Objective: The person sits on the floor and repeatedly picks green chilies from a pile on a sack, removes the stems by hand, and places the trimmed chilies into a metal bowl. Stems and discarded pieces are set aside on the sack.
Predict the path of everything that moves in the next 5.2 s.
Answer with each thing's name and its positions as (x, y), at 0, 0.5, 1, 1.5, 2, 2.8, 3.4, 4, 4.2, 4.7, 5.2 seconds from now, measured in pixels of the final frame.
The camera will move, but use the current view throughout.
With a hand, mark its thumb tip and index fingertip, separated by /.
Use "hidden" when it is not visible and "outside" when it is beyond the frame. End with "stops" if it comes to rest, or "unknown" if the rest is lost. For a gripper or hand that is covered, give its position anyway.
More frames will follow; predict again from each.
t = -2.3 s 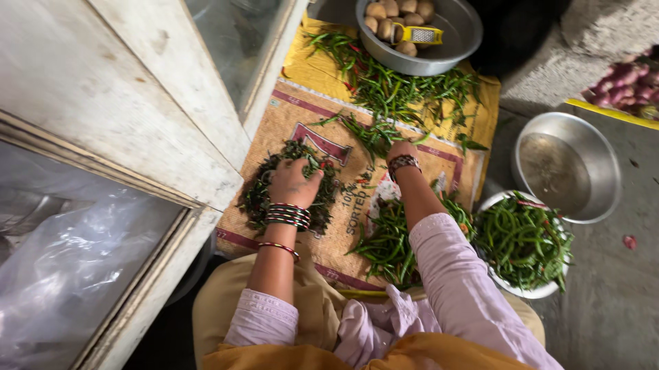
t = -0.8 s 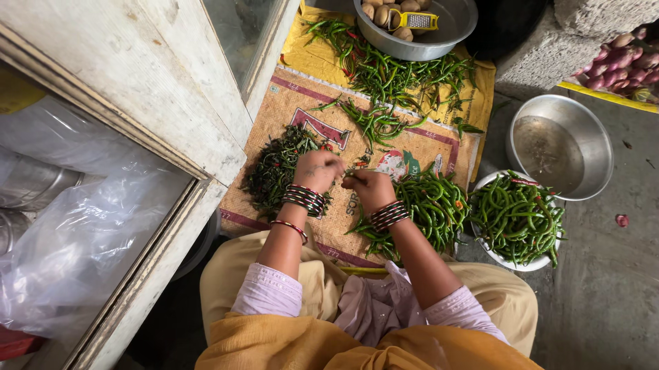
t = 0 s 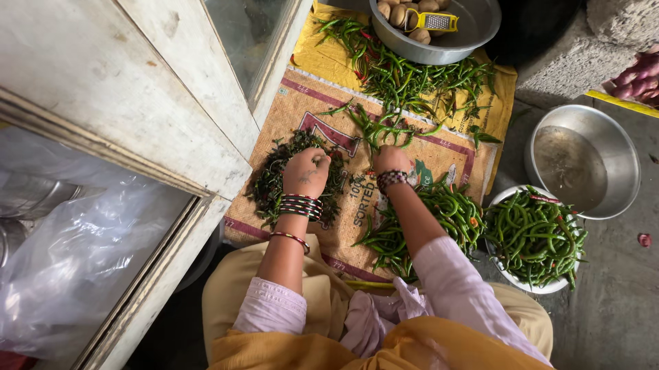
handful of green chilies: (377, 154) (347, 185) (349, 184) (368, 188) (373, 198) (371, 195) (369, 216) (371, 221) (382, 227) (476, 208) hidden
left hand: (326, 159)/(322, 159) (341, 163)/(356, 166) (348, 161)/(360, 170) (371, 181)/(380, 181) (367, 191)/(359, 183) (364, 180)/(360, 180) (366, 207)/(367, 205) (372, 209)/(366, 208) (395, 199)/(391, 199) (321, 162)/(314, 149) (329, 162)/(319, 150)
right hand: (376, 153)/(383, 155) (354, 214)/(353, 204) (355, 203)/(359, 197) (355, 201)/(370, 193) (377, 209)/(377, 201) (372, 206)/(374, 210) (376, 229)/(371, 227) (371, 231)/(375, 232) (384, 214)/(378, 226) (467, 206)/(477, 198) (386, 182)/(383, 167)

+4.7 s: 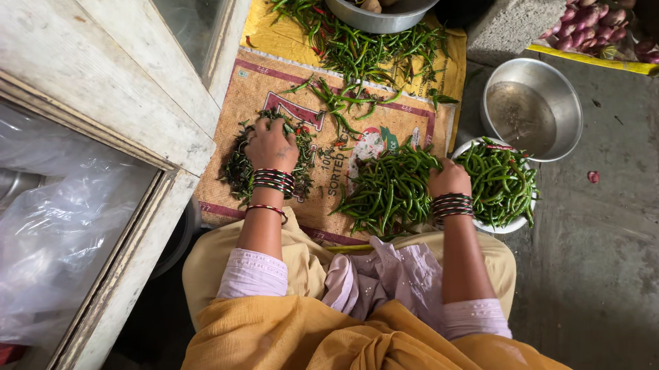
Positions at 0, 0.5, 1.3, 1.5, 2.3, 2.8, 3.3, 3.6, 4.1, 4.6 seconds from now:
small reddish chili: (345, 149) (345, 149) (318, 153) (347, 160) hidden hidden hidden hidden hidden hidden
handful of green chilies: hidden hidden hidden hidden hidden hidden hidden (330, 117) (334, 109) (321, 134)
left hand: (288, 136)/(280, 125) (295, 135)/(285, 124) (299, 138)/(289, 130) (300, 137)/(291, 130) (300, 138)/(289, 131) (303, 137)/(295, 129) (302, 136)/(293, 128) (303, 138)/(294, 129) (299, 133)/(289, 127) (303, 143)/(296, 138)
right hand: (432, 165)/(442, 157) (357, 154)/(353, 140) (325, 155)/(322, 156) (354, 168)/(358, 164) (357, 160)/(357, 151) (345, 144)/(349, 143) (323, 202)/(332, 170) (297, 156)/(300, 160) (336, 119)/(346, 119) (327, 153)/(338, 147)

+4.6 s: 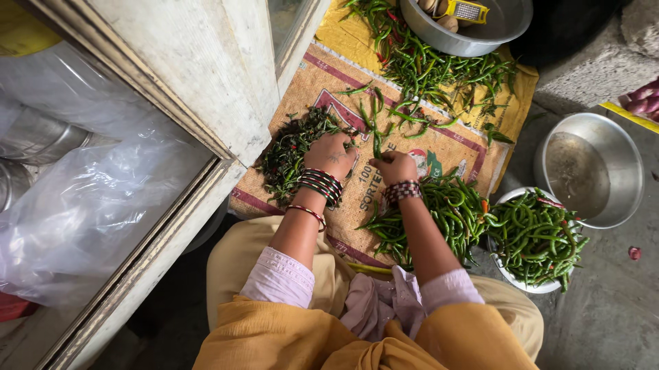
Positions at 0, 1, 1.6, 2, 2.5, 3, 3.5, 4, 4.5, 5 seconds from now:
handful of green chilies: (378, 147) (393, 162) (392, 165) (393, 170) (397, 178) (396, 191) (395, 190) (402, 198) (478, 195) (488, 198)
left hand: (354, 151)/(346, 144) (380, 163)/(381, 158) (385, 162)/(385, 161) (387, 179)/(388, 174) (388, 168)/(392, 165) (385, 181)/(390, 180) (388, 184)/(385, 182) (395, 187)/(389, 187) (347, 156)/(338, 150) (349, 134)/(339, 121)
right hand: (370, 163)/(381, 159) (397, 170)/(397, 162) (391, 191)/(384, 180) (392, 173)/(394, 163) (397, 179)/(398, 170) (402, 188)/(393, 181) (396, 190)/(396, 187) (398, 197)/(393, 195) (473, 201)/(463, 192) (480, 198)/(486, 186)

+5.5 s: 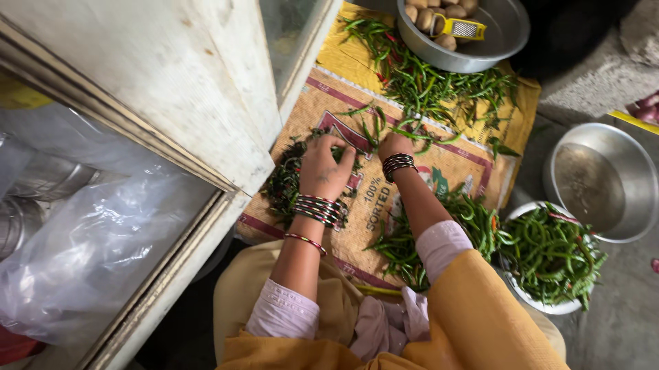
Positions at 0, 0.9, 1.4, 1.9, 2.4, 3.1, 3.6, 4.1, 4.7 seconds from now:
handful of green chilies: (396, 132) (383, 178) (382, 125) (358, 145) (379, 199) (395, 145) (379, 186) (380, 182) (428, 143)
left hand: (351, 148)/(339, 147) (379, 172)/(374, 175) (337, 157)/(319, 129) (350, 161)/(350, 140) (374, 179)/(370, 186) (356, 169)/(348, 155) (355, 177)/(357, 183) (377, 165)/(378, 167) (359, 160)/(346, 148)
right hand: (381, 139)/(386, 142) (387, 179)/(384, 177) (374, 129)/(379, 128) (365, 141)/(362, 139) (380, 191)/(374, 193) (394, 153)/(393, 149) (373, 190)/(376, 184) (383, 184)/(379, 181) (427, 144)/(434, 153)

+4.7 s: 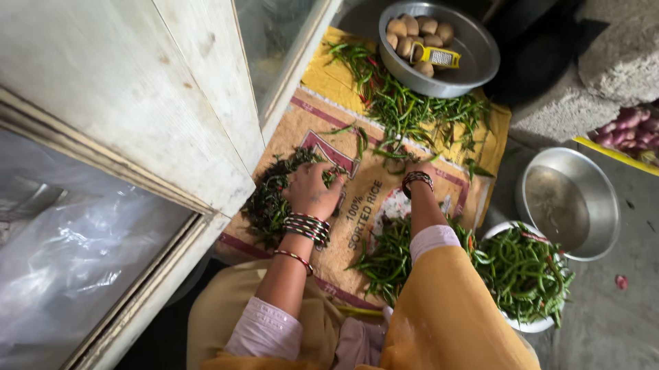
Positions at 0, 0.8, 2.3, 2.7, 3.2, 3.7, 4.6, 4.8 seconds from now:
handful of green chilies: (410, 161) (362, 214) (359, 206) (374, 214) (405, 145) (387, 139) (392, 193) (400, 162)
left hand: (341, 180)/(329, 168) (346, 208)/(348, 210) (343, 200)/(353, 198) (361, 201)/(362, 201) (334, 186)/(337, 168) (342, 177)/(342, 166) (347, 194)/(352, 190) (342, 190)/(337, 173)
right hand: (410, 162)/(416, 171) (357, 223)/(359, 212) (353, 209)/(359, 204) (367, 210)/(368, 221) (402, 137)/(412, 149) (377, 140)/(381, 140) (380, 196)/(377, 194) (398, 150)/(401, 159)

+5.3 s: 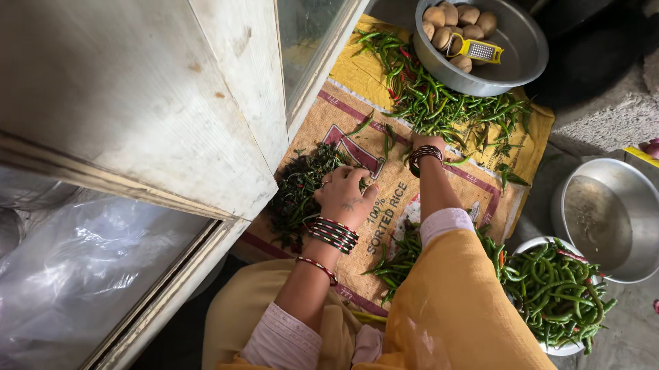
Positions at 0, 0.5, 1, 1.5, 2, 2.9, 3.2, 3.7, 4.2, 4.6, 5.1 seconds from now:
handful of green chilies: (418, 141) (397, 137) (396, 153) (398, 213) (398, 206) (375, 156) (367, 155) (390, 201) (385, 154) (366, 130) (406, 212)
left hand: (374, 191)/(366, 177) (376, 195)/(366, 183) (374, 186)/(374, 175) (386, 212)/(388, 208) (382, 191)/(384, 198) (338, 181)/(324, 167) (344, 184)/(336, 172) (368, 197)/(364, 201) (352, 181)/(340, 159) (354, 180)/(344, 167) (375, 207)/(389, 200)
right hand: (412, 134)/(422, 146) (389, 138)/(404, 140) (386, 156)/(396, 157) (388, 223)/(405, 220) (386, 213)/(393, 200) (368, 162)/(379, 161) (360, 156)/(368, 156) (379, 208)/(380, 206) (379, 137)/(386, 149) (357, 128)/(368, 134) (400, 225)/(407, 212)

